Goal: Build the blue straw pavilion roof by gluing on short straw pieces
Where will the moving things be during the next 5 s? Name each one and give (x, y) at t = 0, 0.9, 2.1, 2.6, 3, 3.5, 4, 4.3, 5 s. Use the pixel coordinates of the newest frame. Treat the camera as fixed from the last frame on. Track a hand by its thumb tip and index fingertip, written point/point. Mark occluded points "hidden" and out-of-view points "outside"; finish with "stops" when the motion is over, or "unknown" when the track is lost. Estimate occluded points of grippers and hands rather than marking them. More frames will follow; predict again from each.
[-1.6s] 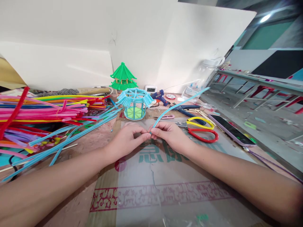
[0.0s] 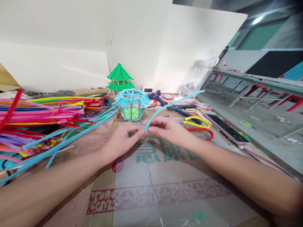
long light-blue pipe cleaner: (173, 103) (170, 78) (199, 84) (185, 83) (144, 114) (144, 114) (144, 114) (145, 113) (153, 106)
scissors with red and yellow handles: (193, 127) (187, 124) (173, 132) (172, 133) (174, 132) (158, 141) (156, 143) (159, 145) (159, 145)
short light-blue pipe cleaner piece: hidden hidden hidden hidden (138, 117) (133, 126) hidden hidden hidden
left hand: (146, 131)/(144, 139) (140, 118)/(139, 127) (145, 124)/(142, 132) (145, 124)/(142, 132) (137, 113)/(137, 123) (134, 124)/(134, 126) (130, 119)/(132, 126) (130, 117)/(131, 125) (144, 126)/(143, 133)
right hand: (149, 129)/(148, 130) (188, 127)/(182, 123) (175, 140)/(161, 133) (168, 143)/(164, 137) (164, 138)/(161, 128) (161, 143)/(153, 138) (153, 134)/(150, 133) (139, 127)/(137, 126) (147, 124)/(145, 125)

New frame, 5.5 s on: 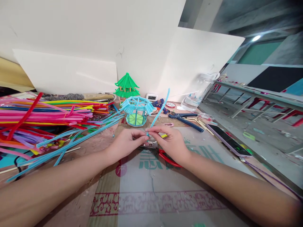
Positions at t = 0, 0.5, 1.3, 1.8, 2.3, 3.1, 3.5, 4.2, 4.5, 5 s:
long light-blue pipe cleaner: (161, 110) (162, 112) (163, 115) (164, 113) (163, 109) (166, 112) (165, 113) (173, 110) (179, 111) (163, 88)
left hand: (149, 137)/(150, 143) (148, 137)/(148, 144) (148, 136)/(148, 142) (149, 138)/(149, 142) (148, 141)/(149, 146) (149, 143)/(150, 143) (150, 144)/(148, 144) (150, 139)/(151, 142) (149, 138)/(150, 142) (148, 126)/(146, 131)
right hand: (151, 133)/(149, 132) (148, 133)/(151, 135) stops

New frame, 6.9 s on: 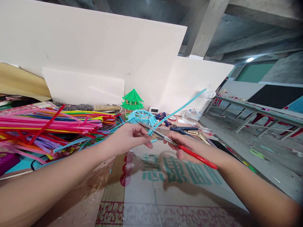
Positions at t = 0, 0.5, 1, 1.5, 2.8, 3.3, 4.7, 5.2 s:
long light-blue pipe cleaner: (180, 108) (177, 110) (172, 118) (152, 139) (158, 132) (164, 129) (167, 131) (161, 126)
scissors with red and yellow handles: (176, 146) (177, 145) (175, 146) (167, 150) (161, 162) stops
left hand: (152, 139)/(150, 141) (152, 139)/(149, 142) (152, 140)/(150, 144) (143, 134)/(140, 135) (145, 145)/(145, 145) (154, 155)/(154, 157) (152, 149)/(151, 151) (152, 149)/(149, 150)
right hand: (172, 154)/(165, 144) (170, 149)/(169, 149) (170, 149)/(169, 150) (165, 159)/(161, 146) (174, 132)/(172, 130) (152, 145)/(150, 146) stops

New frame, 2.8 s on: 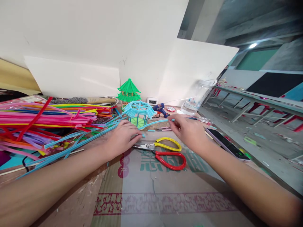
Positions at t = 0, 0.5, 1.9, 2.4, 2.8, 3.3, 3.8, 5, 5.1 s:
long light-blue pipe cleaner: (155, 123) (162, 119) (165, 122) (159, 117) (148, 114) (150, 113) (149, 114) (149, 122) (149, 122)
left hand: (142, 137)/(142, 137) (152, 147)/(152, 148) (150, 140)/(149, 143) (149, 140)/(147, 142) (149, 138)/(147, 139) (149, 138)/(146, 140) (149, 138)/(148, 139) (150, 141)/(144, 146) (150, 142)/(144, 147)
right hand: (172, 123)/(170, 120) (150, 137)/(147, 138) (150, 137)/(150, 137) (149, 138)/(149, 138) (147, 141)/(145, 144) (147, 142)/(146, 147) (146, 143)/(146, 147) (144, 148)/(146, 152) (144, 150)/(146, 154)

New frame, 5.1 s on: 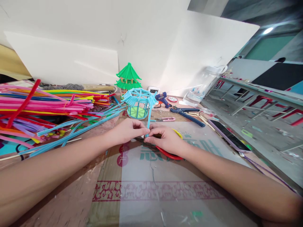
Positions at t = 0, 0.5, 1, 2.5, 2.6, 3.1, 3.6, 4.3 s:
long light-blue pipe cleaner: (150, 110) (148, 109) (155, 103) (153, 101) (154, 101) (161, 100) (153, 101) (151, 92)
scissors with red and yellow handles: (160, 147) (160, 147) (160, 147) (160, 147) (160, 147) (160, 147) (160, 147) (160, 141)
left hand: (151, 132)/(145, 137) (150, 128)/(145, 134) (151, 129)/(151, 128) (152, 126)/(151, 127) (153, 127)/(152, 128) (155, 129)/(153, 131) (156, 127)/(152, 133) (152, 117)/(150, 121)
right hand: (144, 139)/(147, 143) (147, 132)/(152, 140) (148, 130)/(149, 136) (151, 130)/(148, 134) (149, 131)/(147, 136) (147, 134)/(145, 138) (149, 132)/(146, 139) (169, 145)/(159, 135)

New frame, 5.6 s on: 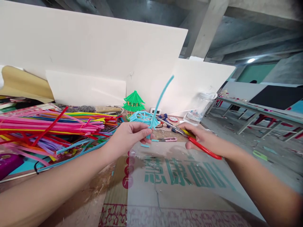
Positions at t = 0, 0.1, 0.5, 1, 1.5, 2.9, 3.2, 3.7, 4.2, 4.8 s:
long light-blue pipe cleaner: (159, 102) (159, 102) (158, 105) (156, 111) (157, 112) (156, 123) (156, 123) (156, 123) (156, 124) (153, 128)
scissors with red and yellow handles: (187, 135) (186, 136) (187, 136) (175, 141) (176, 142) (169, 148) (164, 151) stops
left hand: (154, 131)/(152, 135) (153, 131)/(152, 136) (153, 131)/(151, 135) (151, 138)/(152, 140) (154, 138)/(152, 139) (144, 138)/(141, 139) (140, 136)/(140, 137) (142, 138)/(145, 135) (146, 143)/(146, 145) (151, 143)/(150, 145)
right hand: (183, 146)/(175, 130) (182, 147)/(174, 130) (181, 146)/(175, 131) (173, 153)/(168, 134) (177, 149)/(169, 140) (172, 154)/(164, 144) (170, 156)/(161, 147) (164, 145)/(164, 144) (156, 127)/(153, 136) (151, 146)/(153, 152)

